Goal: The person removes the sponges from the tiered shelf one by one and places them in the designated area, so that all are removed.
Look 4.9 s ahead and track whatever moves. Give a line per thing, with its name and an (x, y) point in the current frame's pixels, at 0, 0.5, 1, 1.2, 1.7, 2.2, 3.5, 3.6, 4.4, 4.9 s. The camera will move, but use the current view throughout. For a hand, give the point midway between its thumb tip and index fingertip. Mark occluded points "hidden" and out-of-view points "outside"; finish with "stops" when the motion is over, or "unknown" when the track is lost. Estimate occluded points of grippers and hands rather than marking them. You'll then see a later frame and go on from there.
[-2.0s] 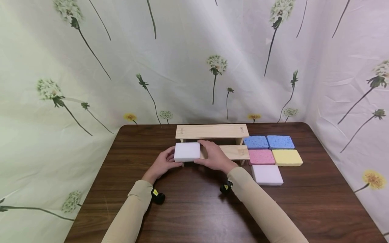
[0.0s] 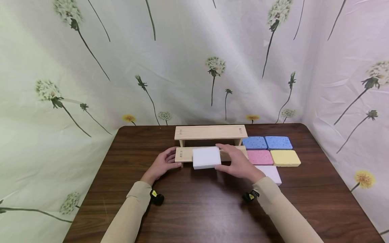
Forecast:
white rectangular sponge: (207, 157) (213, 159) (219, 160) (221, 161) (231, 162) (240, 161) (266, 162) (267, 163) (278, 165) (285, 167)
right hand: (208, 156) (215, 157) (221, 158) (223, 160) (231, 162) (240, 162) (267, 163) (268, 164) (278, 166) (285, 169)

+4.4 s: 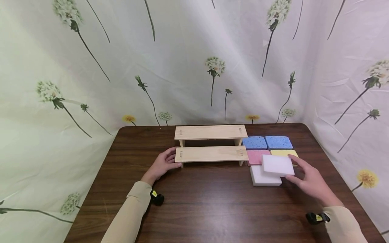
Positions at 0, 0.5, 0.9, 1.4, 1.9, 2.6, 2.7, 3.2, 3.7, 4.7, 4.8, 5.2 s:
white rectangular sponge: (278, 165) (285, 167) (291, 170) (295, 172) (297, 174) (302, 177) (302, 177) (299, 177) (296, 176) stops
right hand: (278, 166) (285, 168) (292, 171) (295, 173) (297, 175) (303, 177) (302, 177) (299, 178) (295, 176) stops

